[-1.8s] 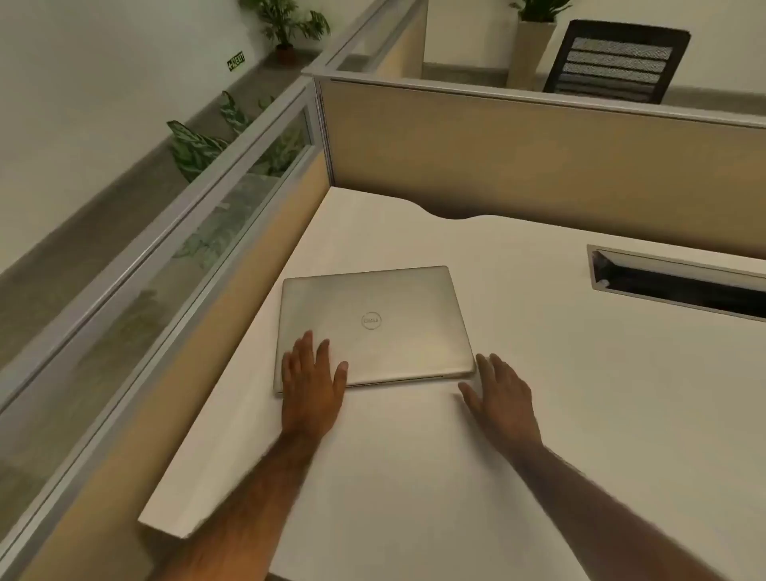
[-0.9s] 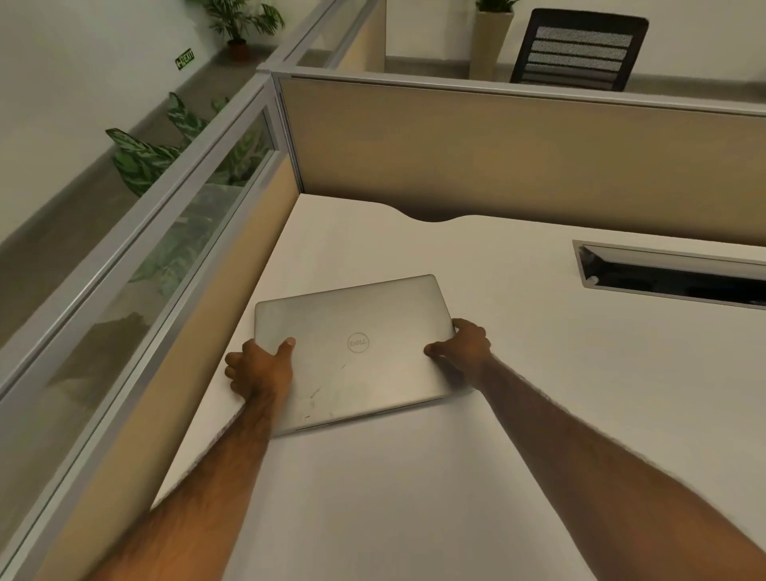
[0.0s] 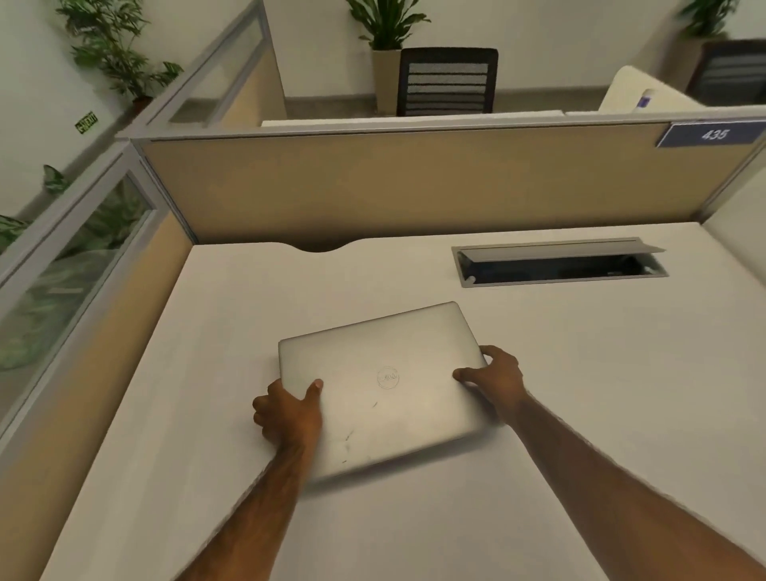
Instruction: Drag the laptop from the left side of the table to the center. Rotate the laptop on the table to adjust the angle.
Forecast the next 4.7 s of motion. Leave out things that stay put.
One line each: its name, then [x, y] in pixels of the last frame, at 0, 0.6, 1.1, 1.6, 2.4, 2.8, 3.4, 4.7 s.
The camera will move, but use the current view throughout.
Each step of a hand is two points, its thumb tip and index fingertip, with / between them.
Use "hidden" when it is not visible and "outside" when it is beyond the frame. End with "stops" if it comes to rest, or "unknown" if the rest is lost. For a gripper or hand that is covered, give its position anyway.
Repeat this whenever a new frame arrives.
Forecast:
silver Dell laptop: [388, 379] [486, 391] [501, 389] [501, 389] [504, 388] [509, 387] [500, 387] [500, 384]
left hand: [319, 383]/[284, 391] [421, 401]/[380, 406] [439, 411]/[397, 419] [443, 416]/[401, 427] [479, 357]/[453, 334] [481, 350]/[461, 329] [460, 360]/[440, 342] [453, 387]/[424, 370]
right hand: [453, 373]/[470, 354] [549, 386]/[555, 369] [560, 373]/[558, 351] [552, 369]/[559, 346] [542, 429]/[546, 439] [540, 438]/[552, 439] [545, 413]/[545, 419] [536, 380]/[552, 385]

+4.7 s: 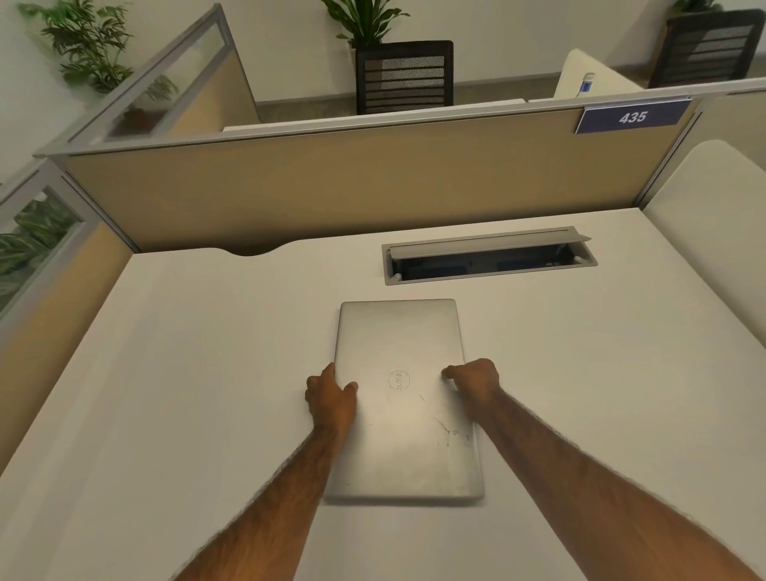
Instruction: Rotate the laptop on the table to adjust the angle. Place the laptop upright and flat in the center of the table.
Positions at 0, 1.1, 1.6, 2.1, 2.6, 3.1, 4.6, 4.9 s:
silver Dell laptop: [399, 381] [398, 383] [402, 372] [401, 375] [403, 375] [402, 375] [424, 371] [423, 372]
left hand: [353, 385]/[330, 369] [357, 429]/[343, 423] unknown
right hand: [441, 376]/[456, 381] [409, 346]/[438, 340] [390, 331]/[418, 322] [399, 329]/[413, 321] [495, 402]/[520, 395] [468, 412]/[483, 414] [492, 372]/[505, 363] [490, 371]/[507, 360]

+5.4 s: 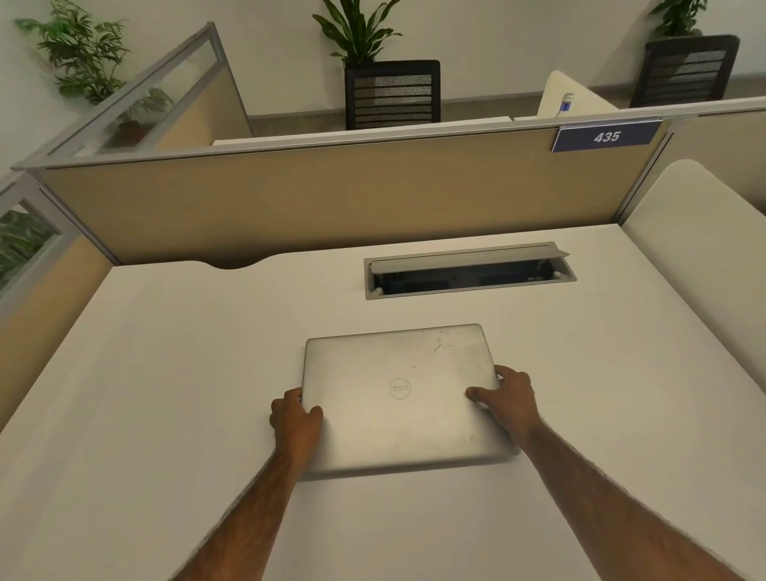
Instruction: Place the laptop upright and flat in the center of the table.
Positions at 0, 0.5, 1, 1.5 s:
left hand: [314, 412]/[303, 397] [314, 411]/[301, 394] [317, 412]/[303, 396] [362, 427]/[341, 391]
right hand: [464, 392]/[483, 378] [465, 394]/[486, 376] [460, 393]/[484, 377] [417, 411]/[439, 391]

